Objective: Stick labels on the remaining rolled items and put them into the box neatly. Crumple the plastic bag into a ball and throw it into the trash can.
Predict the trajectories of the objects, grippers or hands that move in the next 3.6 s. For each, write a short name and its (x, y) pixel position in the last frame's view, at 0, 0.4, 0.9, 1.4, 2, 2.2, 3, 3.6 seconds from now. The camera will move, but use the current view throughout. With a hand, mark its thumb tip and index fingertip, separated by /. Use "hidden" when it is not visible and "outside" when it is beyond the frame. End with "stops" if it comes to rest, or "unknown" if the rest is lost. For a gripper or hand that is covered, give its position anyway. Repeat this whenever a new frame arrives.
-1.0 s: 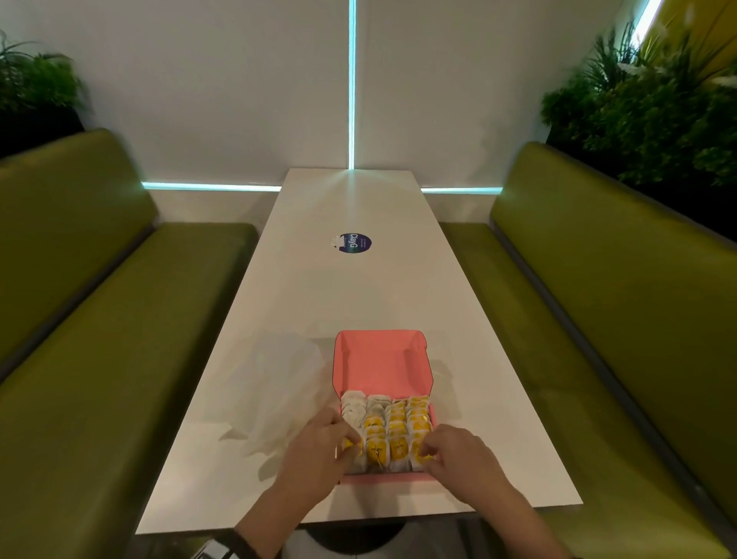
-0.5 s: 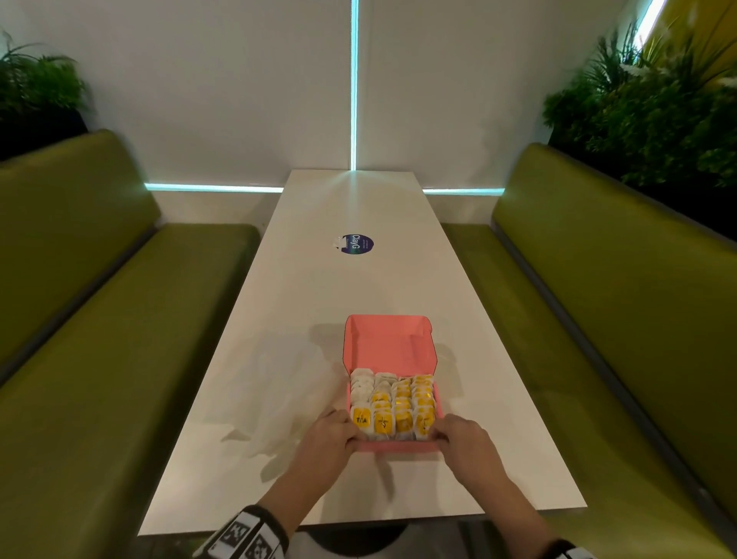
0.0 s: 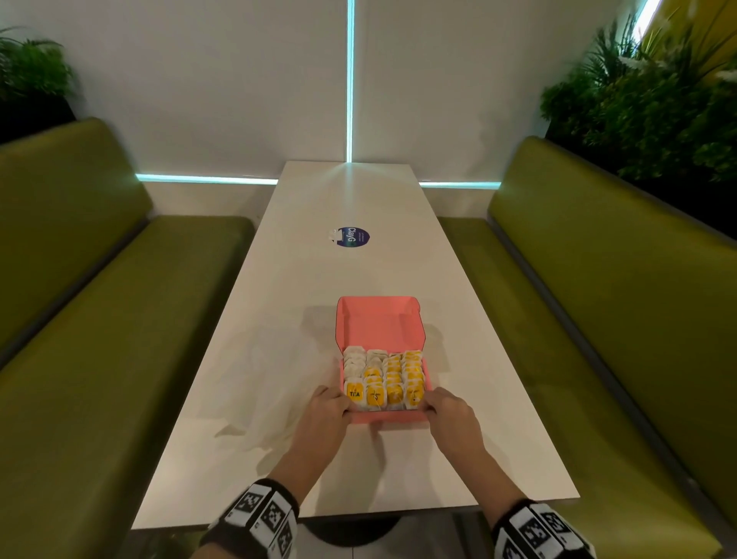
translucent white plastic bag: (265, 378) (265, 378) (265, 378) (262, 362) (363, 331) (389, 320) (387, 311) (420, 336)
left hand: (350, 429)/(355, 426) (354, 408)/(358, 406) (305, 419)/(306, 404) (253, 396)/(265, 352) (296, 341)/(304, 302) (352, 359)/(309, 279) (381, 306)/(355, 281) (407, 335)/(425, 319)
right hand: (433, 410)/(426, 413) (428, 408)/(423, 408) (425, 416)/(419, 393) (421, 411)/(419, 389) (425, 330)/(437, 295) (431, 329)/(439, 285) (385, 341)/(375, 320) (439, 305)/(443, 317)

